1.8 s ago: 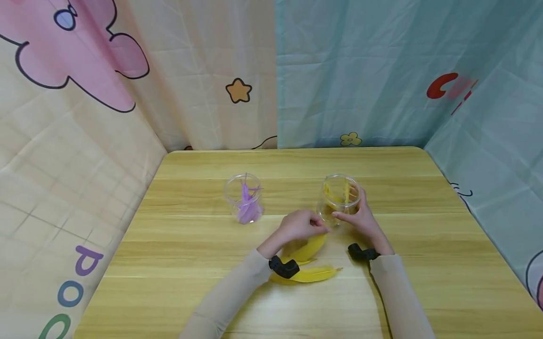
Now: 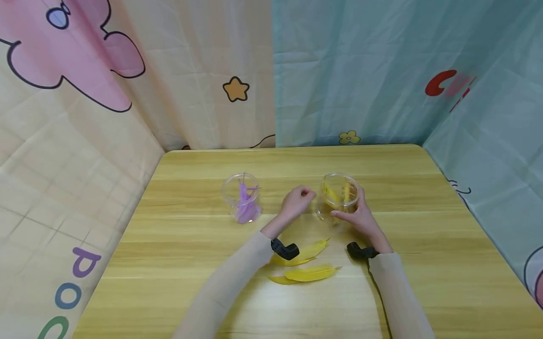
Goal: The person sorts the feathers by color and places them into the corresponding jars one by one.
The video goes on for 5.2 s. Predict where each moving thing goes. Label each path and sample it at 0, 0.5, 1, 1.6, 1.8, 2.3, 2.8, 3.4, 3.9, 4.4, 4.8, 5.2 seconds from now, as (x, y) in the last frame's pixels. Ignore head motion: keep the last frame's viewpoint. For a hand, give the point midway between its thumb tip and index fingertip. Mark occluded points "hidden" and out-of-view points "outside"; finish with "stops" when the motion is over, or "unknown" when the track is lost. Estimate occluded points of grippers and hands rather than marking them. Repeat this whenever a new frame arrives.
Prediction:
yellow feather: (309, 251) (309, 251) (309, 251) (319, 217) (327, 190) (339, 181) (333, 192) hidden hidden hidden hidden hidden
yellow feather: (289, 261) (289, 261) (289, 261) (289, 261) (289, 261) (289, 261) (289, 261) hidden hidden (291, 243) (323, 196) (341, 179)
left hand: (313, 195) (325, 245) (325, 242) (330, 195) (330, 166) (337, 153) (319, 169) (307, 257) (304, 257) (312, 228) (332, 176) (341, 155)

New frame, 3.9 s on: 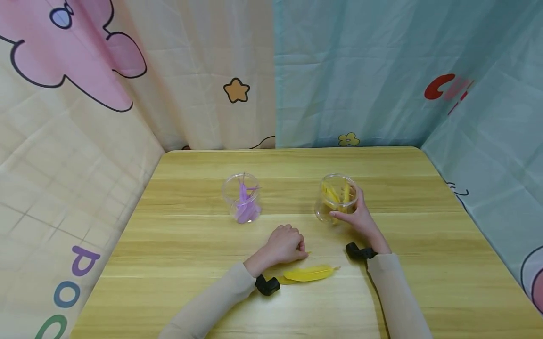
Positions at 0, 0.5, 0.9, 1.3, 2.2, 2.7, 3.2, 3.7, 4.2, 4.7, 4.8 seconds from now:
yellow feather: hidden (290, 243) (322, 196) (340, 179) hidden hidden hidden hidden hidden hidden hidden
yellow feather: (310, 274) (310, 274) (310, 274) (310, 274) (310, 274) (312, 267) (314, 260) (317, 253) (340, 200) (341, 180) (341, 184)
left hand: (303, 257) (311, 228) (331, 176) (340, 156) (340, 221) (335, 267) (333, 263) (341, 233) (341, 171) (336, 153) (336, 158)

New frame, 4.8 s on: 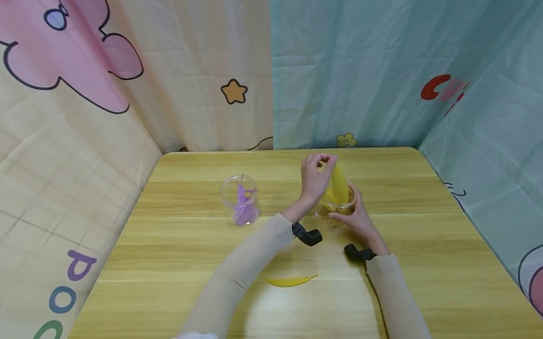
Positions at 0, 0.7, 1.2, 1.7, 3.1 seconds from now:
narrow yellow feather: (290, 282) (290, 282) hidden hidden (342, 189)
left hand: (335, 159) (317, 226) (308, 282) (307, 277) (347, 160)

